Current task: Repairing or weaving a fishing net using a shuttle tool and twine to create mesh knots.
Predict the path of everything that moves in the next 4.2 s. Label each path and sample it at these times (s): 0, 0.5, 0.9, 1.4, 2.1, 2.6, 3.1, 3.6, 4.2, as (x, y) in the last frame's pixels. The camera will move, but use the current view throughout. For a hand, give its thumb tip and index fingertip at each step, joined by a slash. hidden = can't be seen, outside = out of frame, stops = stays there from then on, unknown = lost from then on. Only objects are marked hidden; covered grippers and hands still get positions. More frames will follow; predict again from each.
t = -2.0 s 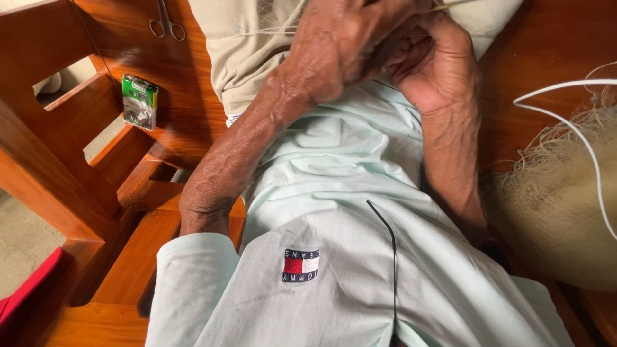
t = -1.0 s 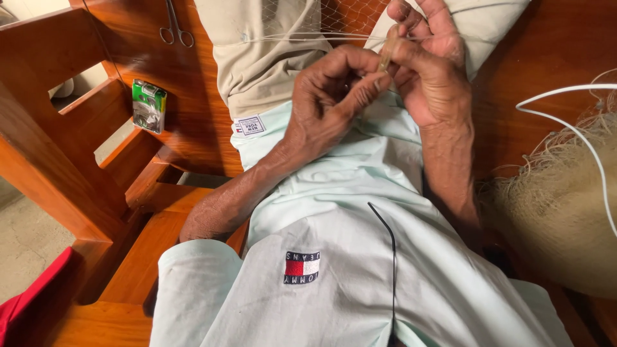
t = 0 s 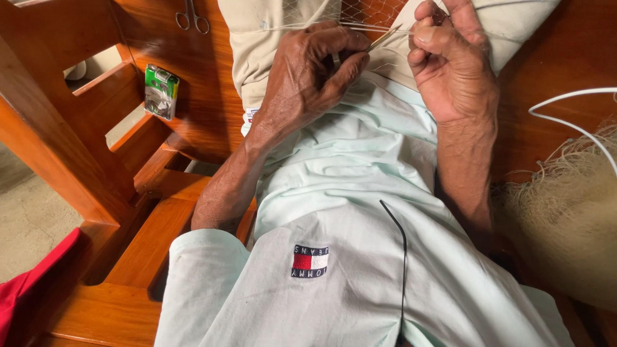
wooden netting shuttle: (376, 42) (425, 37) (441, 45) (339, 57) (567, 248) (486, 214) hidden hidden (396, 26)
fine mesh fishing net: (362, 15) (301, 10) (324, 15) (350, 20) (358, 19) (360, 14) (384, 17) (388, 19) (393, 22)
left hand: (362, 57)/(368, 56) (406, 45)/(414, 34) (438, 40)/(440, 40) (346, 78)/(335, 69) (531, 201)/(548, 213) (474, 196)/(464, 188) (356, 43)/(371, 21) (349, 32)/(370, 12) (364, 24)/(363, 26)
right hand: (421, 31)/outside (425, 36)/(431, 4) (436, 10)/(443, 21) (435, 15)/(454, 26) (453, 37)/outside (448, 48)/(430, 54) (453, 20)/(432, 26) stops

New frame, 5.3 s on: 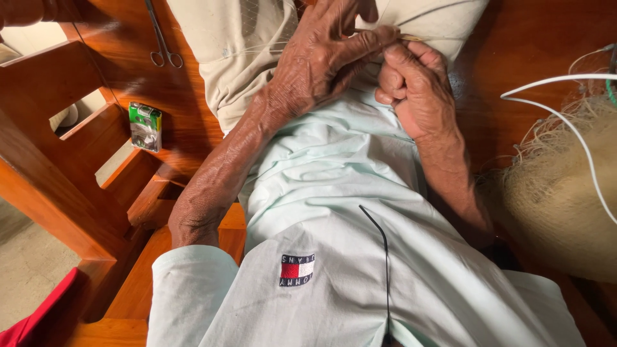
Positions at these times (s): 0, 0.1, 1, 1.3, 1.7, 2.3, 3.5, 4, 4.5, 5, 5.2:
wooden netting shuttle: (405, 37) (401, 39) (342, 122) (298, 39) (312, 45) (272, 42) hidden hidden hidden hidden (336, 100)
fine mesh fishing net: (280, 29) (280, 28) (320, 21) (321, 23) (333, 28) (321, 16) outside outside outside outside outside
left hand: (376, 40)/(396, 24) (380, 41)/(395, 27) (328, 126)/(339, 123) (286, 55)/(291, 53) (337, 61)/(331, 72) (304, 43)/(309, 51) (309, 49)/(314, 46) (312, 37)/(319, 36) outside (377, 113)/(374, 108) (350, 72)/(348, 76)
right hand: (386, 45)/(401, 74) (385, 49)/(399, 75) (386, 31)/(368, 20) (372, 12)/(365, 10) (376, 12)/(378, 23) outside/(386, 3) outside outside (377, 12)/outside outside outside

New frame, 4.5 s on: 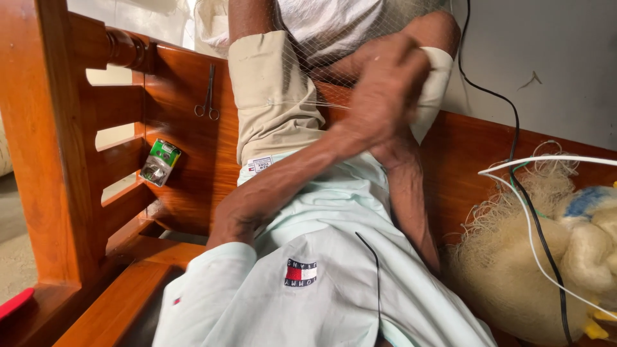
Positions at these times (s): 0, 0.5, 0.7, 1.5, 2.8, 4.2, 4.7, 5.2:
fine mesh fishing net: (323, 67) (338, 67) (337, 67) (350, 59) (347, 57) (331, 70) (335, 70) (336, 73)
left hand: (412, 86)/(429, 72) (387, 147)/(384, 145) (365, 127)/(363, 129) (372, 125)/(373, 127) (385, 115)/(392, 106) (359, 134)/(369, 125) (349, 103)/(347, 113) (353, 130)/(356, 135)
right hand: (370, 109)/(367, 99) (385, 93)/(376, 87) (387, 91)/(377, 87) (395, 82)/(377, 87) (386, 94)/(373, 91) (381, 84)/(383, 95) (381, 78)/(379, 83) (380, 85)/(380, 91)

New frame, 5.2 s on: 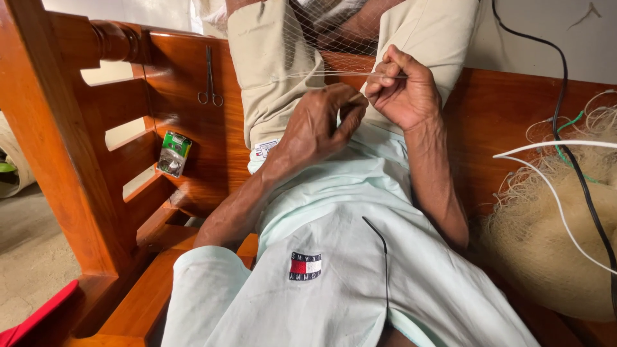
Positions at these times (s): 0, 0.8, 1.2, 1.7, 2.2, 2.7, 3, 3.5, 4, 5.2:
wooden netting shuttle: hidden (348, 95) (354, 92) (363, 88) (371, 84) (362, 79) (378, 92) (376, 150) (363, 171) (349, 119)
fine mesh fishing net: (339, 43) (346, 56) (343, 51) (346, 55) (352, 34) (346, 27) (340, 26) (345, 45) (347, 51) (342, 44)
left hand: (360, 109)/(363, 115) (331, 100)/(345, 83) (343, 85)/(351, 78) (343, 85)/(349, 82) (349, 85)/(367, 82) (349, 75)/(367, 76) (370, 85)/(388, 86) (358, 159)/(372, 151) (349, 174)/(361, 169) (338, 121)/(344, 113)
right hand: (391, 52)/(392, 59) (364, 107)/(362, 106) (365, 105)/(362, 106) (365, 111)/(363, 114) (382, 101)/(378, 104) (370, 90)/(369, 97) (345, 100)/(343, 75) (370, 102)/(358, 92) (373, 106)/(356, 97) (375, 88)/(366, 88)

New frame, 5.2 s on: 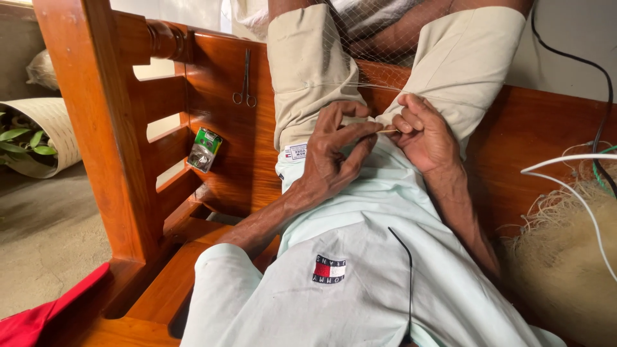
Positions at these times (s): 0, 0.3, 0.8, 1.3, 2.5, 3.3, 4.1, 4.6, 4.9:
wooden netting shuttle: (384, 131) (428, 111) (423, 123) (424, 127) (430, 120) hidden hidden (382, 103) hidden
metal scissors: (246, 83) (246, 83) (248, 75) hidden (403, 129) (361, 134) (237, 66) (214, 80) (228, 101)
fine mesh fishing net: (376, 56) (377, 53) (380, 48) (380, 48) (392, 50) (384, 62) (384, 46) stops
left hand: (373, 132)/(380, 125) (422, 121)/(424, 116) (245, 89)/(230, 71) (228, 92)/(231, 85) (395, 133)/(425, 110) (358, 151)/(378, 137) (260, 89)/(256, 73) (246, 98)/(240, 95) (379, 125)/(384, 109)
right hand: (407, 101)/(397, 100) (394, 129)/(399, 91) (423, 113)/(401, 117) (429, 123)/(417, 101) (441, 116)/(425, 116) (393, 127)/(404, 151) (412, 135)/(404, 123) (410, 132)/(391, 124) (373, 148)/(365, 152)

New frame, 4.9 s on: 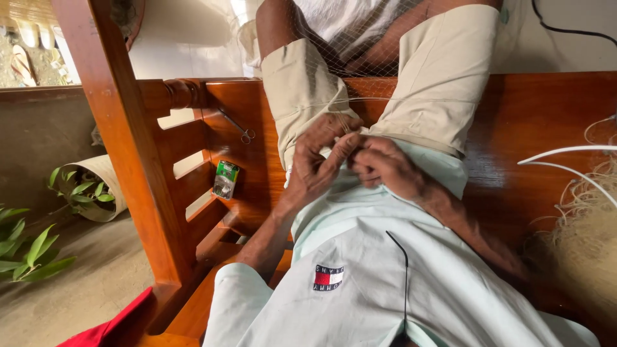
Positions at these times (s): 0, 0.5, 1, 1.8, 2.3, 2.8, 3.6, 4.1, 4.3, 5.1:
fine mesh fishing net: (362, 63) (362, 63) (362, 63) outside outside outside (360, 110) (364, 139) (352, 155) (374, 80)
left hand: (351, 131)/(355, 116) (241, 114)/(243, 120) (276, 107)/(266, 100) (271, 7)/outside unknown
right hand: (358, 153)/(353, 158) (374, 208)/(363, 180) (373, 278)/(357, 277) outside/(497, 1) outside outside (418, 107)/(412, 93) (393, 148)/(384, 134) (392, 154)/(380, 142) (507, 39)/(480, 47)

